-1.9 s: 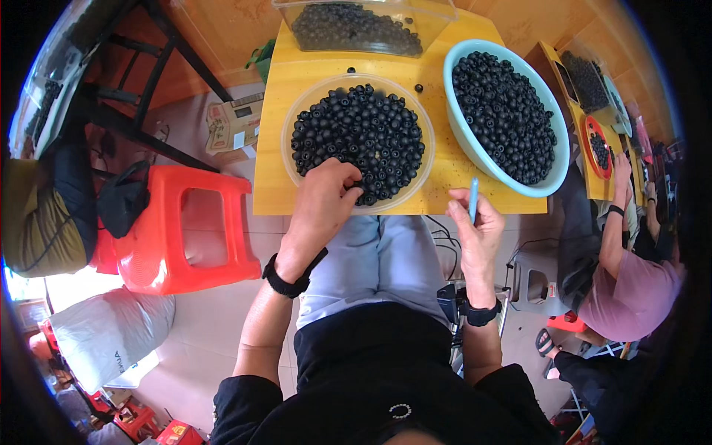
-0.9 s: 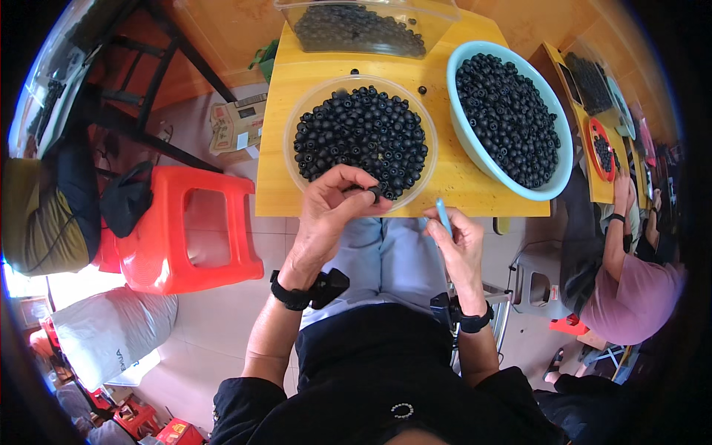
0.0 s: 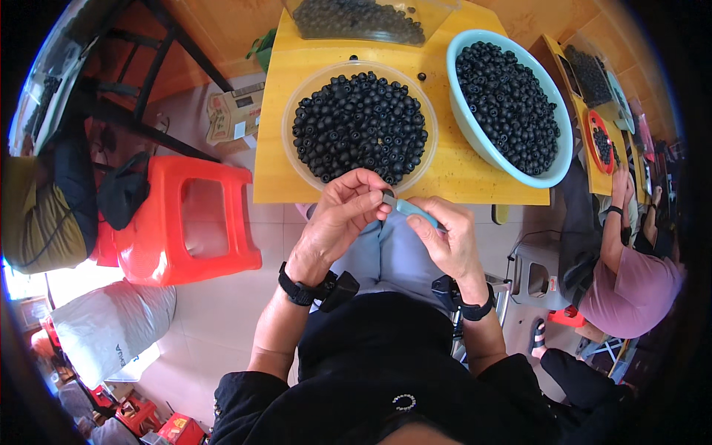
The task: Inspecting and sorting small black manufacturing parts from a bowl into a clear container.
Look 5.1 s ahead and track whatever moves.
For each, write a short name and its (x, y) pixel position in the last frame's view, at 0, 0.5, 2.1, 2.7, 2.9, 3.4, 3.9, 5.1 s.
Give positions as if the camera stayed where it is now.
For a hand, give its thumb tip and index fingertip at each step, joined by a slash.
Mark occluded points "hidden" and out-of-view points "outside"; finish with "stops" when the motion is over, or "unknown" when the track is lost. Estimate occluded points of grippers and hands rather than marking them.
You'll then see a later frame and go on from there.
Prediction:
small knife with light blue handle: (413, 210) (409, 207) (574, 118) (487, 193) (468, 198) (441, 208) (430, 208) (446, 178)
small black bead: hidden hidden hidden hidden (376, 156) (381, 189) (383, 194) (393, 226)
left hand: (377, 190)/(380, 185) (369, 196)/(373, 190) (362, 153)/(364, 136) (365, 159)/(367, 146) (373, 162)/(373, 148) (375, 194)/(384, 175) (376, 200)/(380, 181) (381, 220)/(385, 211)
right hand: (410, 218)/(411, 208) (407, 214)/(408, 201) (543, 115)/(552, 102) (465, 193)/(469, 182) (449, 200)/(450, 191) (424, 215)/(425, 205) (416, 219)/(418, 207) (443, 189)/(444, 186)

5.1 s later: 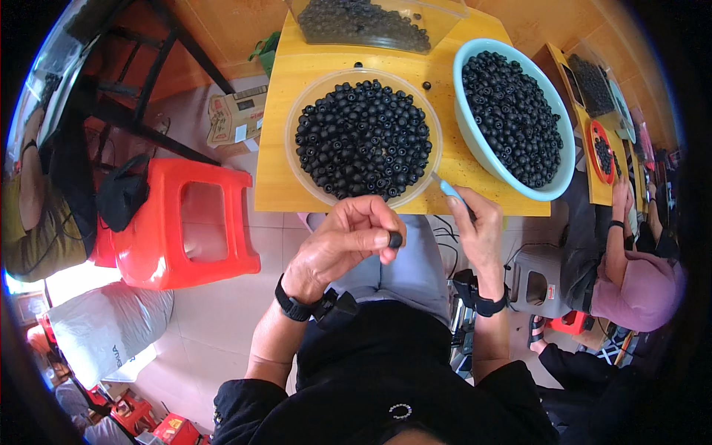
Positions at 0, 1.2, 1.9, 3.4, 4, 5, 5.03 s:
small knife with light blue handle: (448, 189) (456, 216) (538, 175) (410, 222) (412, 220) (416, 226) (417, 227)
small black bead: (395, 239) (428, 235) hidden hidden hidden hidden hidden
small black bead: hidden hidden hidden (388, 204) (387, 207) (393, 240) (393, 241)
left hand: (383, 234)/(387, 224) (398, 225)/(395, 210) (346, 180)/(347, 166) (377, 202)/(382, 192) (375, 203)/(380, 197) (387, 237)/(384, 218) (387, 239)/(384, 220)
right hand: (445, 201)/(446, 197) (434, 240)/(433, 227) (514, 176)/(517, 165) (408, 232)/(411, 220) (408, 230)/(413, 216) (394, 247)/(392, 224) (394, 247)/(391, 225)

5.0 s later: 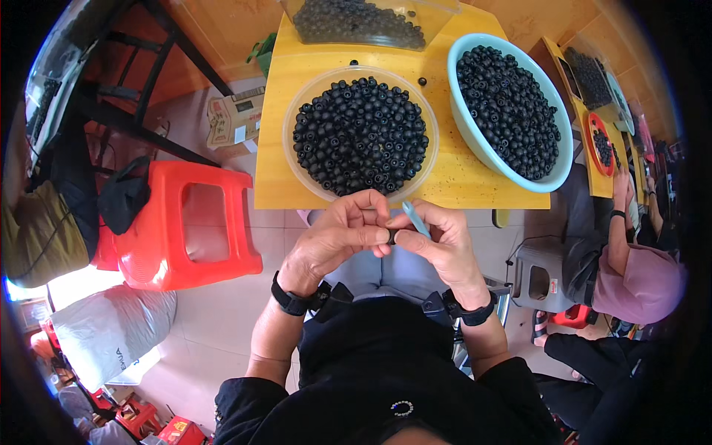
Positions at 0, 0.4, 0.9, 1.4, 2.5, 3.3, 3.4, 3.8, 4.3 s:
small knife with light blue handle: (416, 220) (438, 219) (570, 149) (490, 198) (405, 220) (426, 212) (418, 216) (418, 229) (436, 228)
small black bead: (393, 235) (416, 225) hidden hidden hidden hidden hidden hidden hidden
small black bead: hidden hidden hidden hidden (382, 205) (383, 217) (389, 222) (395, 240) (413, 236)
left hand: (387, 232)/(383, 214) (392, 219)/(389, 204) (352, 170)/(359, 157) (362, 173)/(365, 164) (371, 204)/(377, 193) (371, 215)/(377, 204) (377, 220)/(379, 205) (389, 237)/(387, 217) (389, 223)/(386, 215)
right hand: (394, 241)/(391, 219) (412, 236)/(412, 218) (548, 143)/(556, 130) (469, 198)/(471, 190) (404, 231)/(406, 214) (407, 227)/(410, 202) (395, 237)/(398, 209) (395, 248)/(393, 228) (411, 247)/(412, 230)

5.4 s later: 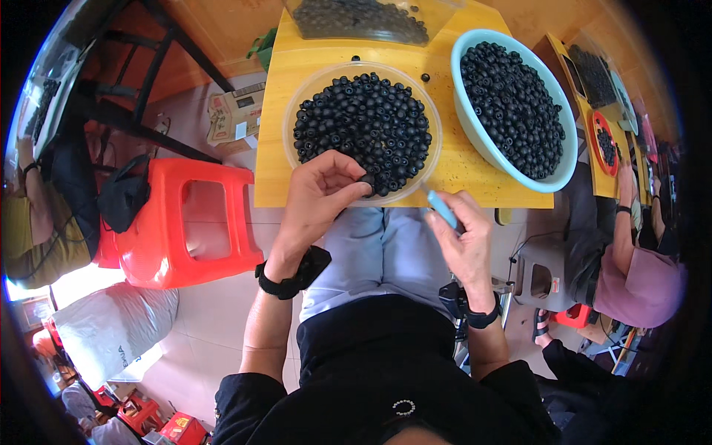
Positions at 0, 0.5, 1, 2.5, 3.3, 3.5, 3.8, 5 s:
small knife with light blue handle: (441, 207) (401, 217) (401, 214) (477, 205) (465, 205) (428, 210) (417, 211) (439, 192)
small black bead: (367, 181) (369, 195) (373, 199) (456, 203) hidden hidden hidden hidden
small black bead: hidden hidden hidden hidden (372, 179) (375, 191) (378, 197) (375, 222)
left hand: (361, 186)/(360, 175) (359, 194)/(364, 184) (361, 197)/(368, 189) (346, 177)/(348, 171) (371, 187)/(367, 169) (371, 198)/(373, 179) (369, 201)/(375, 184) (366, 220)/(368, 215)
right hand: (431, 215)/(436, 200) (400, 228)/(402, 214) (399, 226)/(401, 211) (455, 212)/(455, 199) (452, 208)/(456, 194) (423, 217)/(425, 203) (414, 220)/(413, 206) (438, 203)/(437, 190)

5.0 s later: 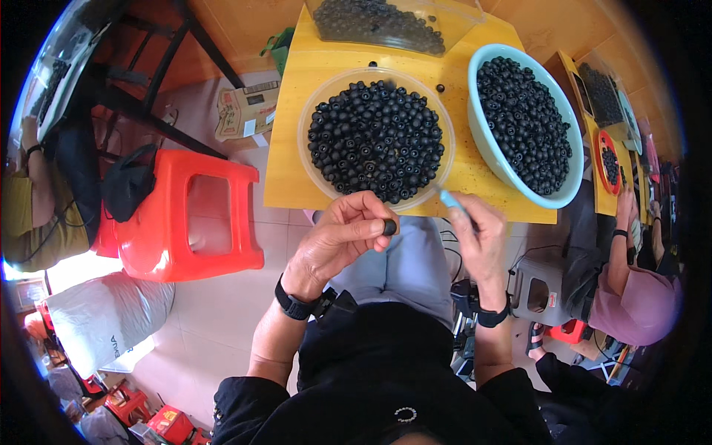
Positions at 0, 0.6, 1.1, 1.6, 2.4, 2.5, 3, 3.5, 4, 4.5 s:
small knife with light blue handle: (451, 201) (425, 230) (442, 233) (538, 191) (459, 213) (451, 216) (410, 222) (412, 220) (412, 220) (421, 198)
small black bead: (388, 227) (401, 243) (418, 243) (521, 191) hidden hidden hidden hidden hidden hidden
small black bead: hidden hidden hidden hidden (380, 187) (380, 189) (388, 203) (390, 203) (391, 205) (387, 217)
left hand: (379, 225)/(382, 220) (394, 241)/(390, 226) (398, 226)/(394, 214) (352, 185)/(356, 175) (371, 181)/(374, 175) (370, 182)/(375, 175) (375, 199)/(383, 189) (376, 199)/(383, 189) (379, 202)/(384, 192) (377, 215)/(384, 206)
right hand: (448, 211)/(448, 199) (403, 247)/(402, 229) (416, 252)/(419, 237) (520, 199)/(523, 190) (458, 218)/(463, 203) (447, 222)/(450, 205) (407, 233)/(408, 216) (410, 231)/(412, 213) (410, 230)/(413, 212) (429, 206)/(430, 195)

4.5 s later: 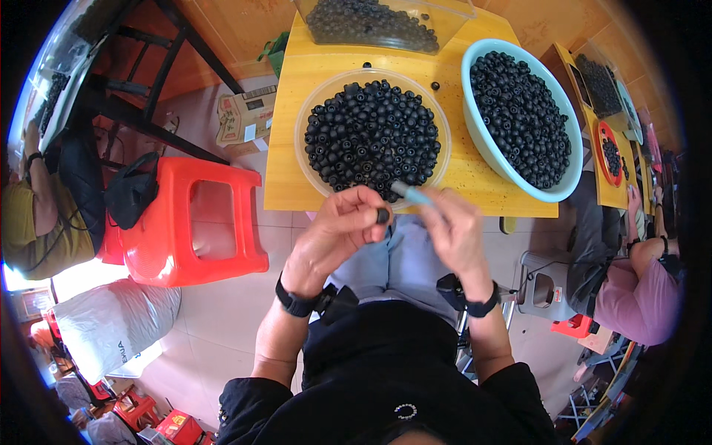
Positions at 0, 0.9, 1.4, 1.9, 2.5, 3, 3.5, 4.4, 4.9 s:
small knife with light blue handle: (416, 196) (422, 231) (535, 131) (551, 157) (534, 147) (532, 140) (532, 137) (541, 148) (538, 158)
small black bead: (382, 216) (398, 251) hidden hidden hidden hidden hidden hidden hidden
left hand: (371, 215)/(378, 205) (392, 248)/(391, 232) (381, 221)/(376, 213) (351, 177)/(341, 171) (360, 171)/(351, 183) (362, 167)/(347, 180) (382, 186)/(368, 195) outside/(531, 430) (363, 127)/(369, 91)
right hand: (424, 204)/(425, 193) (401, 249)/(400, 239) (512, 142)/(512, 134) (540, 159)/(543, 149) (536, 159)/(539, 156) (535, 154)/(538, 153) (535, 152)/(539, 153) (537, 153)/(542, 148) (537, 165)/(542, 155)

